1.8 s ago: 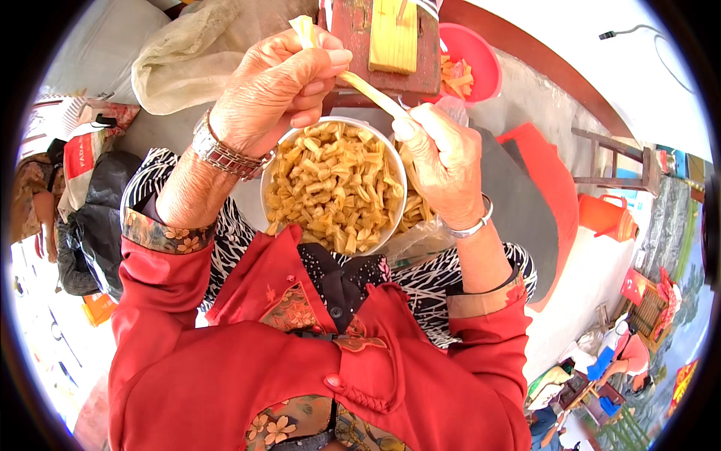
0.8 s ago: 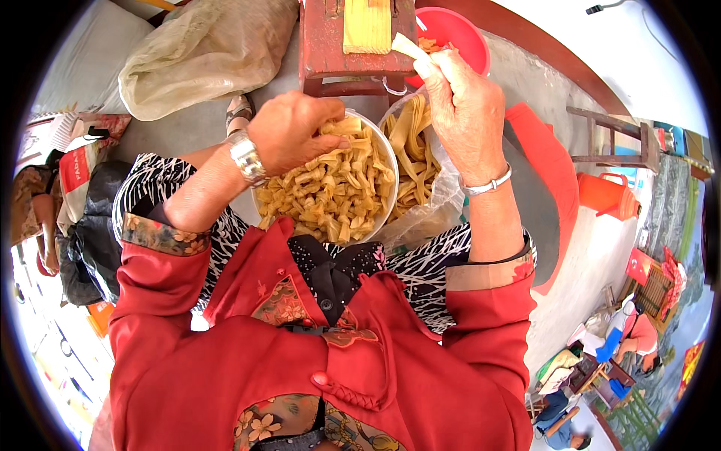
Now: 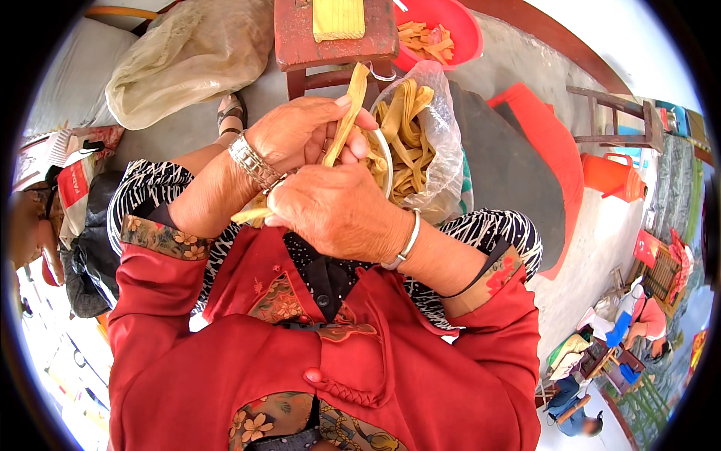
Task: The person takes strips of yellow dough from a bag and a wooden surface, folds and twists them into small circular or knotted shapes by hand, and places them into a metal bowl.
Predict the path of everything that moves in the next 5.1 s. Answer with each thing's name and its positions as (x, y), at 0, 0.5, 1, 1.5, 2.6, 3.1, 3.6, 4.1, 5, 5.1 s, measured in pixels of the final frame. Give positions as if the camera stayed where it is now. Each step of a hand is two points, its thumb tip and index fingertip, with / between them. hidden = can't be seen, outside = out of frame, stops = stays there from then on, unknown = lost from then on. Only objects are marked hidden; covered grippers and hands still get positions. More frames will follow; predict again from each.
yellow dough strip: (341, 133) (346, 129) (340, 83) (326, 107) (339, 97) (312, 76) (319, 84) (326, 28) (458, 11) (456, 11)
left hand: (350, 97)/(371, 124) (346, 118)/(372, 123) (331, 123)/(335, 111) (334, 119)/(332, 101) (328, 66)/(355, 64) (253, 24)/(317, 33) (308, 56)/(315, 73) outside/(298, 9) (341, 76)/(326, 86) (344, 90)/(325, 97)
right hand: (279, 220)/(287, 207) (356, 100)/(365, 93) (348, 96)/(356, 106) (344, 98)/(356, 103) (370, 78)/(345, 83) (375, 96)/(361, 84) (340, 98)/(347, 93) (364, 44)/(370, 50) (468, 18)/(475, 8) (469, 19)/(478, 8)

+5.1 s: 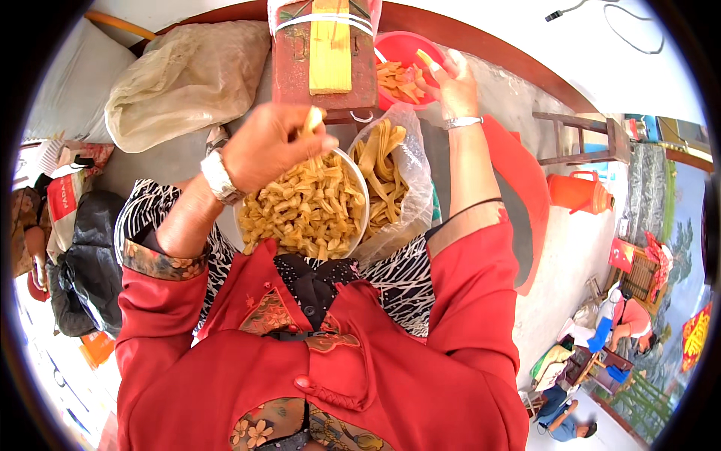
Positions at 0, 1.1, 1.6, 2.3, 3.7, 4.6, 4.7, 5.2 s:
long yellow dough strip: hidden hidden hidden (380, 178) (314, 178) (328, 139) (332, 132) (334, 133)
left hand: (330, 139)/(314, 143) (315, 197)/(309, 182) (320, 206)/(317, 192) (326, 213)/(325, 197) (298, 94)/(305, 118) (323, 95)/(337, 82) (328, 97)/(346, 78) (339, 132)/(363, 97)
right hand: (435, 65)/(444, 53) (389, 159)/(386, 158) (388, 186)/(388, 186) (392, 191)/(393, 186) (387, 144)/(344, 125) (347, 102)/(334, 123) (356, 103)/(338, 121) (359, 109)/(341, 112)

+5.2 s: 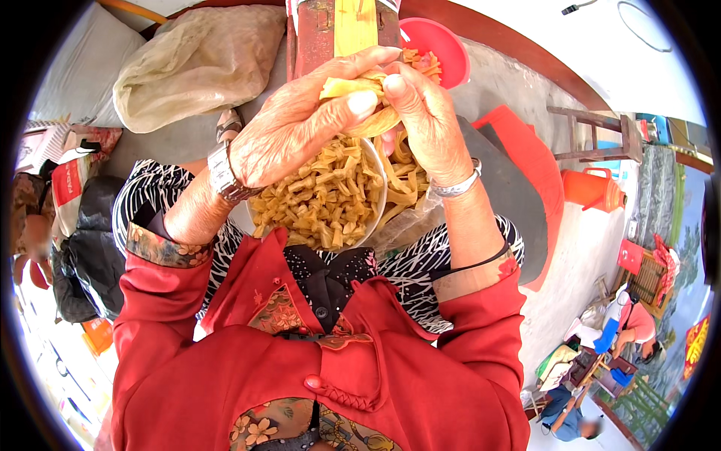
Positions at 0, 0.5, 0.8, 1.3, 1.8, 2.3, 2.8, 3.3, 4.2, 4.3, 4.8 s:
long yellow dough strip: (363, 101) (368, 128) (371, 109) (341, 121) (309, 102) (362, 34) (408, 30) (392, 54) (426, 138) (410, 62) (379, 157)
left hand: (372, 95)/(395, 65) (340, 59)/(396, 96) (305, 42)/(362, 74) (311, 55)/(354, 91) (355, 104)/(357, 104) (324, 12)/(335, 19) (317, 16)/(312, 19) (338, 145)/(335, 131) (339, 131)/(348, 102) (333, 128)/(338, 103) (373, 129)/(384, 160)
right hand: (392, 76)/(368, 82) (427, 81)/(379, 73) (413, 103)/(408, 129) (368, 134)/(354, 135) (354, 122)/(352, 132) (387, 57)/(400, 71) (410, 38)/(415, 47) (398, 65)/(406, 78) (437, 60)/(418, 56) (416, 78)/(400, 84) (276, 265)/(289, 251)

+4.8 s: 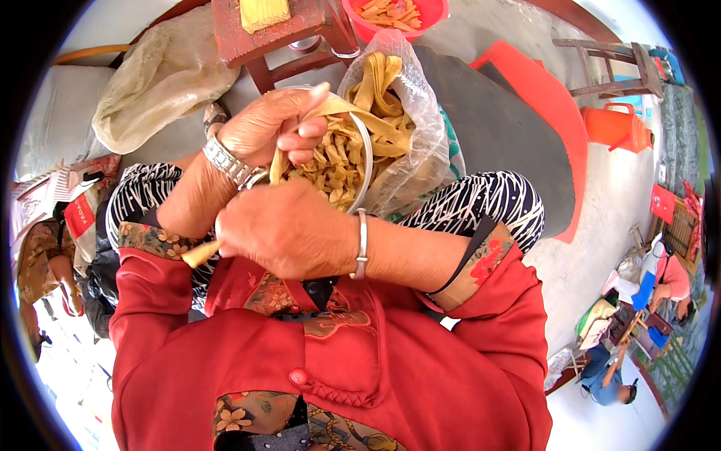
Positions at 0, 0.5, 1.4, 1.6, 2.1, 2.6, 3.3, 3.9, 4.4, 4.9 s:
long yellow dough strip: (321, 110) (336, 96) (344, 100) (343, 93) (331, 102) (316, 98) (304, 116) (295, 114) (196, 178) (77, 71)
left hand: (313, 83)/(338, 114) (320, 94)/(323, 82) (341, 100)/(362, 65) (354, 106)/(373, 78) (297, 59)/(352, 78) (278, 61)/(334, 77) (277, 88)/(292, 100) (231, 85)/(243, 93) (86, 195)/(99, 171) unknown
right hand: (230, 246)/(242, 230) (339, 79)/(336, 100) (361, 81)/(344, 106) (364, 76)/(340, 101) (369, 76)/(355, 75) (346, 115)/(348, 128) (331, 133)/(350, 146) (357, 144)/(365, 149) (331, 197)/(343, 191) outside/(292, 10)

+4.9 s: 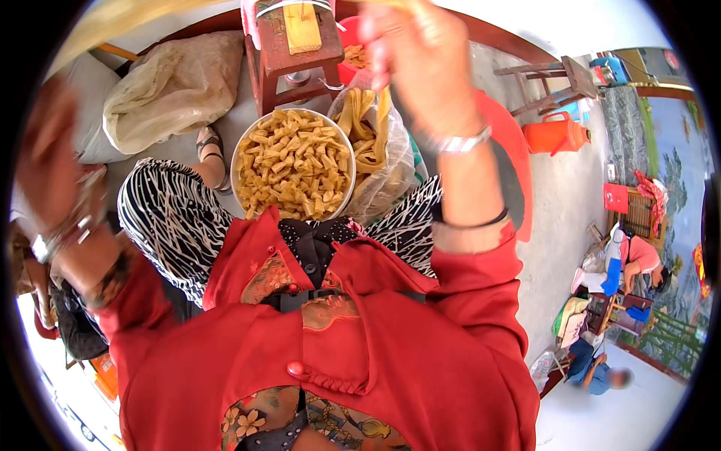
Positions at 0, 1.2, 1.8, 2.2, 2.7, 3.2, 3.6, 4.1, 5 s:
long yellow dough strip: (225, 3) outside (355, 64) (292, 141) (303, 199) (282, 190) (281, 206) (292, 203) (293, 204)
left hand: (75, 58)/(109, 33) outside (264, 156)/(244, 159) (287, 160)/(289, 170) (270, 162)/(260, 187) (278, 201)/(277, 192) (281, 196)/(282, 180) (288, 197)/(302, 170) (262, 167)/(305, 183)
right hand: (364, 22)/(360, 35) (332, 3)/(340, 18) (362, 71)/(350, 91) (300, 159)/(296, 166) (314, 168)/(299, 157) (285, 174)/(295, 198) (290, 195)/(289, 196) (312, 180)/(289, 196) (346, 188)/(342, 196)

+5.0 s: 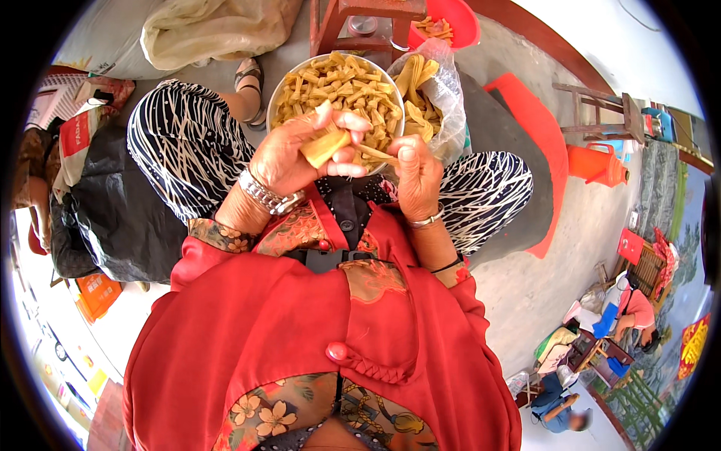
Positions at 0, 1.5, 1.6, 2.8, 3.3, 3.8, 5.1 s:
long yellow dough strip: (344, 144) (343, 121) (341, 120) (440, 46) (349, 124) (372, 106) (380, 142)
left hand: (323, 98)/(363, 126) (320, 98)/(330, 100) (316, 95)/(325, 96) (347, 91)/(338, 79) (357, 103)/(381, 124) (351, 131)/(351, 128) (398, 137)/(397, 121)
right hand: (403, 143)/(394, 151) (368, 127)/(364, 158) (367, 126)/(364, 157) (448, 50)/(439, 65) (303, 163)/(307, 156) (374, 114)/(367, 120) (404, 128)/(380, 143)

